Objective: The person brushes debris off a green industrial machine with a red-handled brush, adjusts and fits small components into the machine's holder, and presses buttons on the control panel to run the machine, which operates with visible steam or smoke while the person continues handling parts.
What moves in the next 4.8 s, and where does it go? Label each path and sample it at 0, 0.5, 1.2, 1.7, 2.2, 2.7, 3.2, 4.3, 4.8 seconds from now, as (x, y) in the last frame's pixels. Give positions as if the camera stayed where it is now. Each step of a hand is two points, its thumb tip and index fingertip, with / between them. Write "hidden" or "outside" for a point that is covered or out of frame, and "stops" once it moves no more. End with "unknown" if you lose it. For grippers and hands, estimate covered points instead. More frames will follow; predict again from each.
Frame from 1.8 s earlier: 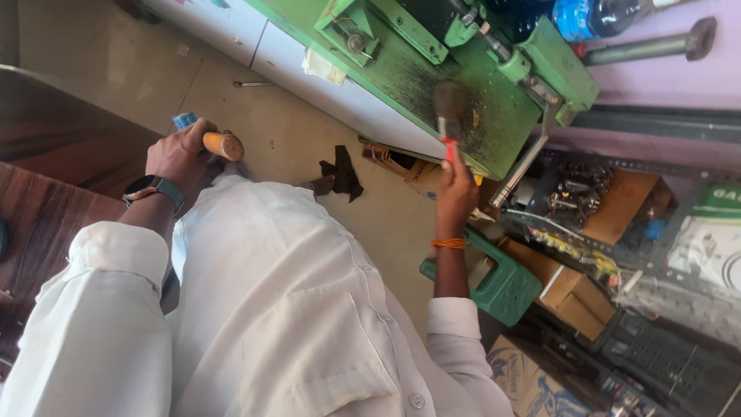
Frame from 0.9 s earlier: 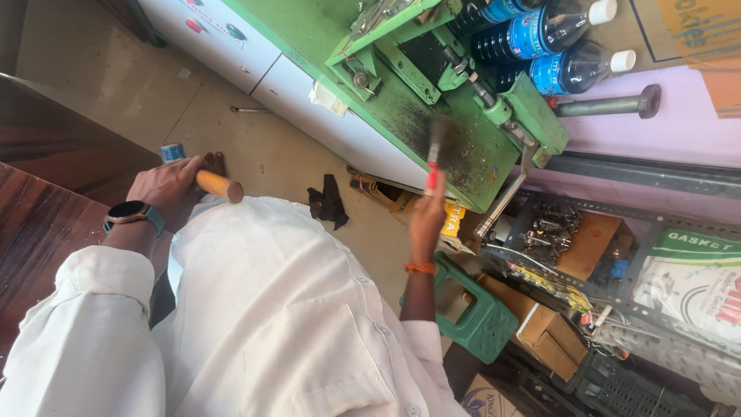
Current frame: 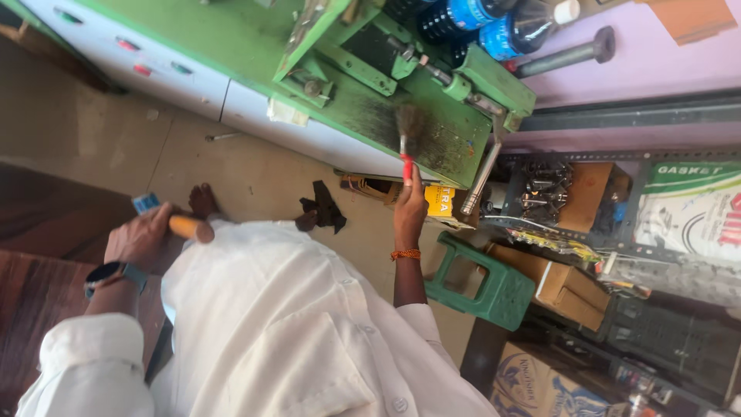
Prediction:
red-handled paintbrush: (405, 152) (461, 248) (482, 196) (435, 175) (496, 206) (450, 168) (509, 187) (508, 272) (482, 181)
blue-headed hammer with wooden handle: (171, 220) (180, 211) (273, 227) (297, 255) (286, 250) (291, 248) (331, 256) (448, 143) (441, 129)
left hand: (179, 232)/(174, 214) (183, 223)/(177, 207) (251, 229)/(254, 214) (268, 252)/(272, 240) (259, 256)/(259, 240) (266, 254)/(266, 234) (294, 249)/(302, 234) (426, 137)/(437, 127) (377, 153)/(376, 147)
right hand: (418, 182)/(426, 161) (450, 268)/(460, 250) (482, 218)/(485, 204) (440, 199)/(442, 187) (501, 217)/(504, 210) (461, 188)/(464, 175) (512, 194)/(515, 190) (504, 289)/(509, 283) (502, 214)/(498, 191)

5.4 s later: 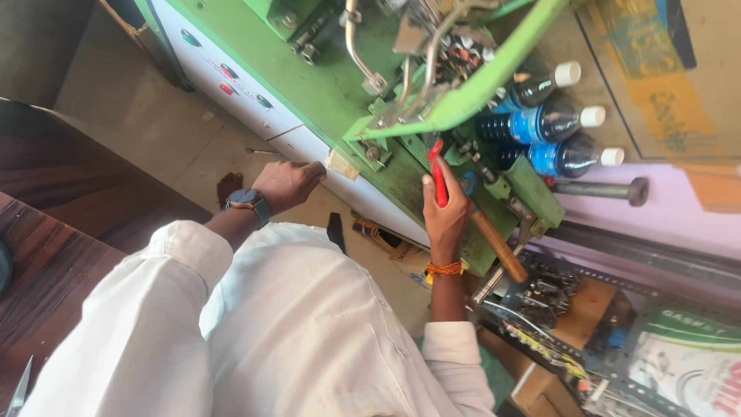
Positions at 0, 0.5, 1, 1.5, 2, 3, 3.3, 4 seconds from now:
red-handled paintbrush: (437, 160) (428, 192) (447, 200) (447, 198) (431, 189) (306, 135) (344, 104) (382, 80)
left hand: (321, 177)/(319, 174) (303, 157)/(303, 155) (288, 151)/(283, 149) (223, 143)/(212, 151) (260, 158)/(252, 163) (233, 153)/(228, 158) (226, 157)/(222, 165) (224, 158)/(223, 161)
right hand: (425, 177)/(441, 155) (421, 176)/(435, 167) (439, 183)/(450, 181) (442, 182)/(463, 173) (428, 176)/(436, 172) (321, 118)/(318, 95) (333, 89)/(331, 76) (366, 60)/(372, 54)

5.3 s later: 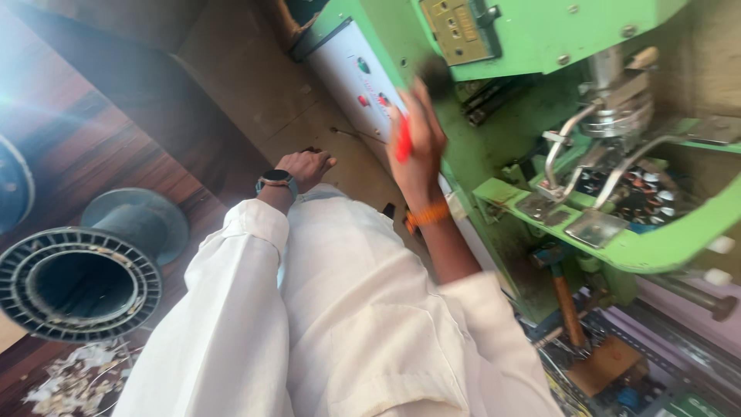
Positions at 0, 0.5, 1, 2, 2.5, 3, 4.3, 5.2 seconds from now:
red-handled paintbrush: (411, 122) (422, 212) (494, 381) (513, 353) (508, 358) (480, 393) (338, 262) (147, 308)
blue-headed hammer with wooden handle: (562, 290) (562, 290) (562, 290) (561, 296) (518, 276) (516, 270) (567, 281) (567, 281)
left hand: (336, 158)/(328, 159) (344, 166)/(341, 160) (371, 188)/(369, 188) (543, 295)/(566, 295) (516, 271)/(527, 279) (518, 277)/(532, 282) (348, 290)/(321, 279) (440, 210)/(438, 209)
right hand: (393, 104)/(403, 84) (427, 231)/(432, 213) (495, 402)/(493, 388) (535, 341)/(521, 325) (516, 341)/(514, 330) (504, 392)/(497, 379) (542, 334)/(538, 299) (579, 339)/(575, 327)

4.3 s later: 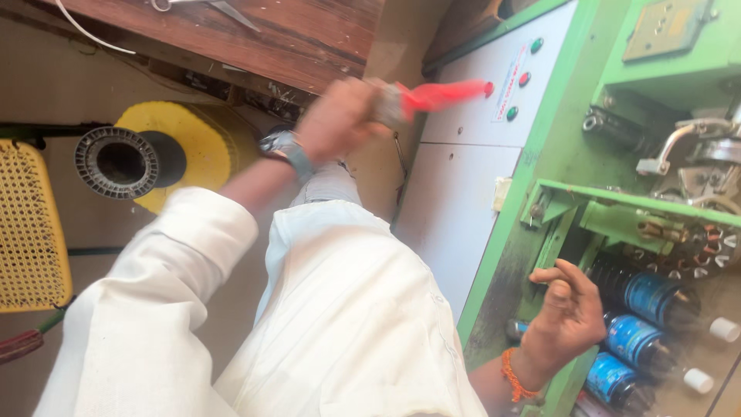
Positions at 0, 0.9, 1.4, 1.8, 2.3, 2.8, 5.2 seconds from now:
red-handled paintbrush: (408, 101) outside stops
curved metal winding arm on rotary hub: (677, 132) (677, 132) (677, 132) (677, 132) (677, 132) (639, 146) hidden
left hand: (381, 135)/(384, 93) (494, 174)/(492, 172) (571, 164)/(565, 171) (574, 200)/(566, 209) (537, 218)/(536, 213) (596, 208)/(606, 212) outside
right hand: (555, 280)/(558, 263) (500, 408)/(501, 399) (508, 379)/(504, 374) (540, 306)/(529, 304) (589, 244)/(562, 247) (735, 327)/(703, 322) (730, 320)/(716, 320)

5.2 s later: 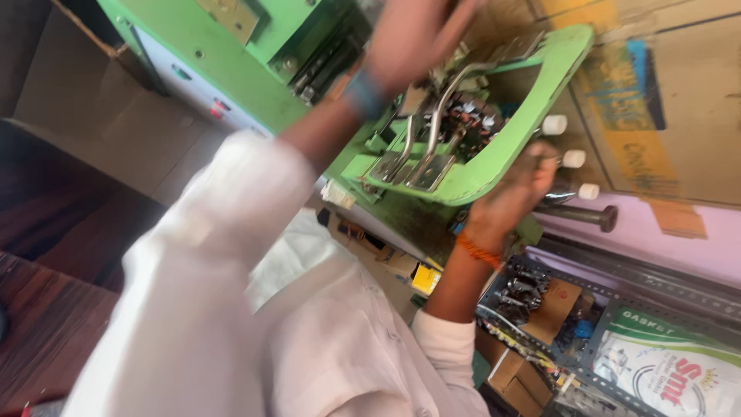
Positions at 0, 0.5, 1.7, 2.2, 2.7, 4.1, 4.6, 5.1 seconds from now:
curved metal winding arm on rotary hub: hidden (396, 51) (345, 90) (409, 75) hidden (347, 55) (344, 42) (352, 55)
left hand: (475, 22)/outside (470, 99)/(463, 94) (361, 151)/(379, 143) (386, 95)/(407, 73) unknown
right hand: (540, 144)/(534, 144) (500, 164)/(503, 162) (455, 189)/(455, 190) (487, 189)/(488, 183) (475, 228)/(472, 225) outside unknown

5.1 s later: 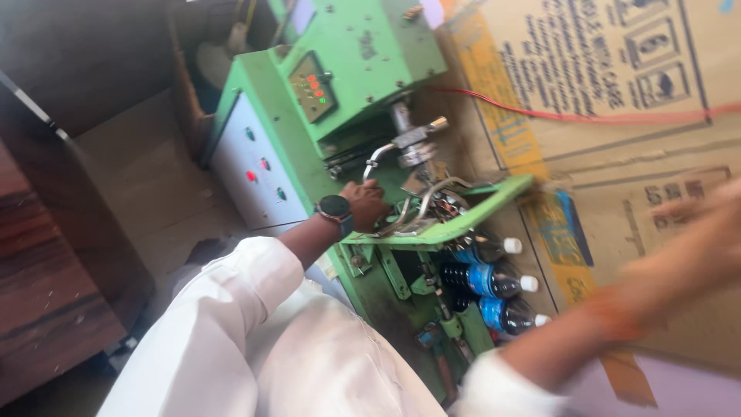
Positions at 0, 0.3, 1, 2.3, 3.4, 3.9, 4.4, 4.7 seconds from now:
left hand: (372, 226)/(380, 216) (371, 226)/(381, 215) (321, 144)/(319, 127) (305, 153)/(302, 102) (294, 158)/(289, 101) (306, 161)/(294, 106) stops

